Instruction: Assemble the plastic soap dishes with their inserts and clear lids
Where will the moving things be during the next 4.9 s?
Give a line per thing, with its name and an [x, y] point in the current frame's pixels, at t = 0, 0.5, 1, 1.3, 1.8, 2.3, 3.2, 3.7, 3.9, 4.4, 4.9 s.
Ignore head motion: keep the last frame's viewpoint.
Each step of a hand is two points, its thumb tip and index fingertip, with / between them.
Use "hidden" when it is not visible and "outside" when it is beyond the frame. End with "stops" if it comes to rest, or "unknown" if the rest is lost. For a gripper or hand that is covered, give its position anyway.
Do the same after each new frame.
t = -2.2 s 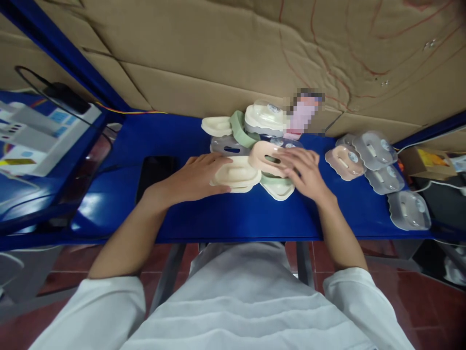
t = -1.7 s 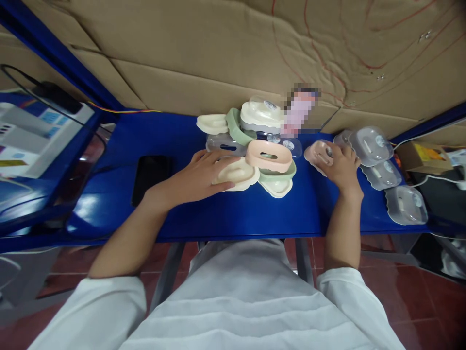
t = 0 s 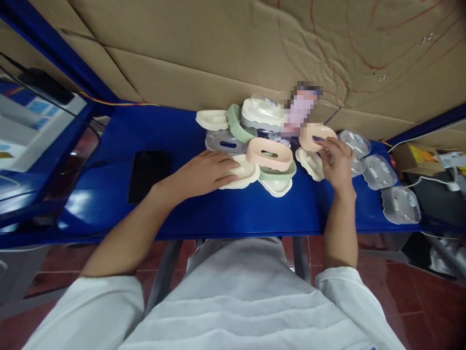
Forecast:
peach soap dish insert: [317, 137] [321, 152] stops
gray soap dish insert: [356, 165] [340, 161] [330, 166] [330, 159] [331, 154] [298, 139] stops
gray soap dish insert: [355, 144] [355, 144] [355, 144] [355, 144] [355, 144] [355, 144] [343, 140] [339, 141] [339, 141] [340, 150] [337, 149]
clear lid with sticker: [358, 164] [342, 159] [334, 162] [343, 161] [345, 169] [349, 183] stops
clear lid with sticker: [357, 142] [357, 142] [357, 142] [357, 142] [357, 142] [357, 142] [345, 138] [341, 138] [342, 138] [350, 133] [350, 144]
right hand: [322, 151]/[320, 142] [335, 165]/[343, 153] [326, 163]/[326, 157] [316, 165]/[319, 157] [336, 151]/[334, 148] [312, 150]/[311, 137] [336, 146]/[353, 132] [335, 143]/[348, 133] [341, 142]/[349, 133] [353, 139]/[357, 131] [348, 144]/[350, 137]

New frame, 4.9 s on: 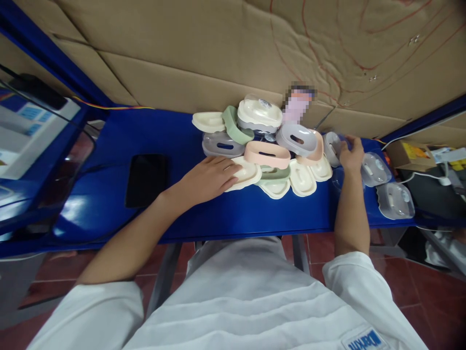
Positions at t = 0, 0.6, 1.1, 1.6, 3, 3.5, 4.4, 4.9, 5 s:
gray soap dish insert: [333, 148] [334, 148] [334, 148] [334, 147] [327, 139] [327, 139] hidden hidden hidden
gray soap dish insert: [376, 169] [376, 169] [376, 169] [376, 169] hidden [345, 134] [334, 142] stops
gray soap dish insert: [395, 200] [395, 200] [395, 200] [395, 200] [395, 200] [395, 200] [395, 200] [401, 189] [404, 185]
clear lid with sticker: [398, 198] [398, 198] [398, 198] [398, 198] [398, 198] [398, 198] [398, 198] [407, 190] [410, 186]
clear lid with sticker: [378, 167] [378, 167] [378, 167] [378, 167] hidden [349, 130] [327, 131] stops
left hand: [236, 177]/[241, 171] [237, 177]/[240, 171] [236, 177]/[241, 171] [237, 178]/[241, 170] [235, 178]/[242, 172] [235, 177]/[242, 170] [236, 176]/[243, 169] [237, 169]/[239, 165] [245, 176]/[245, 157]

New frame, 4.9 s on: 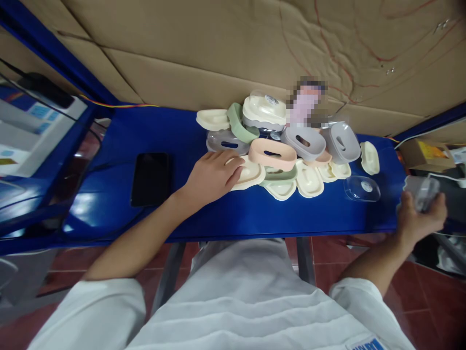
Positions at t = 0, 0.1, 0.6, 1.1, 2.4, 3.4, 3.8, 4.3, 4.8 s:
gray soap dish insert: [424, 197] [428, 194] [249, 159] [215, 129] [307, 134] [314, 182] [314, 182] [322, 166] [268, 220]
cream soap dish base: [248, 172] [248, 173] [237, 177] stops
cream soap dish base: hidden hidden hidden hidden [241, 165] [325, 155] [284, 215] [260, 217] [244, 218]
clear lid with sticker: [430, 197] [434, 194] [254, 153] [275, 144] stops
left hand: [242, 169]/[244, 165] [251, 177]/[250, 157] [247, 190]/[235, 125] [221, 147]/[188, 105] [227, 153]/[230, 146] [260, 192]/[265, 170] [261, 240]/[277, 241] [252, 234]/[259, 231] [249, 237]/[259, 233]

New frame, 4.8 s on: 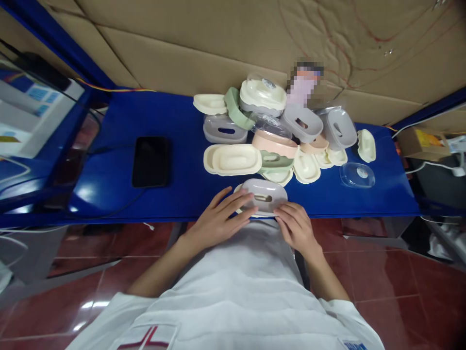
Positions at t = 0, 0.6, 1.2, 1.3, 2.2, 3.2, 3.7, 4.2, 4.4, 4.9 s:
gray soap dish insert: [263, 197] [252, 195] [251, 193] [249, 193] [248, 190] [250, 193] [257, 191] [400, 176] [396, 177] [396, 175]
clear lid with sticker: [272, 126] [272, 126] [267, 122] [268, 123] [256, 193] [252, 193] [258, 191] [402, 175] [398, 175] [398, 173]
clear lid with sticker: [358, 175] [358, 175] [358, 175] [358, 175] [358, 175] [358, 175] [358, 175] [358, 175] [358, 175] [342, 190]
left hand: [246, 217]/[255, 212] [244, 215]/[246, 213] [243, 212]/[245, 212] [243, 212]/[246, 212] [240, 213]/[246, 200] [243, 216]/[243, 201] [243, 218]/[247, 199] [240, 211]/[247, 198] [240, 210]/[247, 200] [231, 200]/[237, 189]
right hand: [278, 219]/[271, 212] [289, 171]/[290, 150] [271, 144]/[277, 126] [272, 143]/[281, 122] [276, 210]/[284, 187] [257, 219]/[256, 202] [263, 219]/[265, 200] [379, 181]/[415, 178] [380, 179]/[409, 177] [331, 202]/[337, 194]

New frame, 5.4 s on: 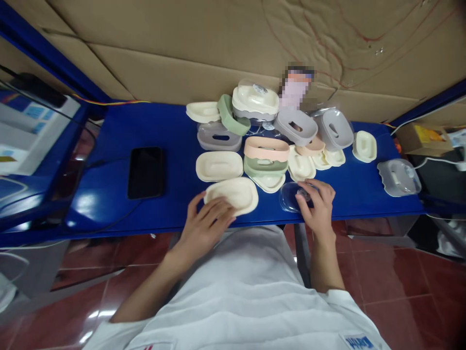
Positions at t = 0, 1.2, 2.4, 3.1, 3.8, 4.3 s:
peach soap dish insert: [267, 149] [264, 150] [243, 198] [245, 201] stops
cream soap dish base: [232, 196] [241, 204] hidden hidden hidden hidden
clear lid with sticker: [297, 196] [339, 189] [339, 189] [339, 189] [257, 201] [249, 200]
right hand: [299, 195]/[300, 184] [278, 171]/[273, 163] [254, 220]/[244, 214] [279, 213]/[276, 202] [261, 224]/[264, 204] [259, 223]/[255, 207]

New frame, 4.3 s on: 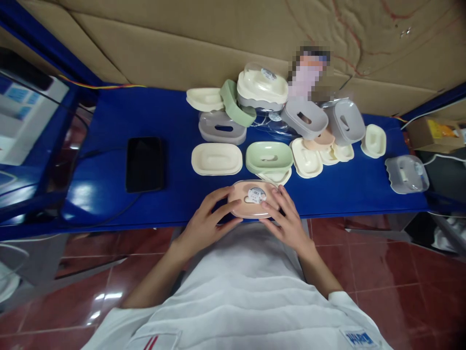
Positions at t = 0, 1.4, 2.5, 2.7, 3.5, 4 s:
peach soap dish insert: [253, 199] [371, 177] stops
green soap dish insert: [269, 157] [269, 157] [269, 157] [269, 157] [255, 193] [252, 195]
cream soap dish base: [277, 177] [277, 177] [270, 187] [257, 206] [251, 214] hidden
clear lid with sticker: [255, 196] [374, 176] stops
right hand: [263, 218]/[260, 203] [351, 184]/[386, 179] [274, 201]/[269, 200] [268, 220]/[263, 221] [270, 214]/[263, 204] [263, 217]/[256, 209]

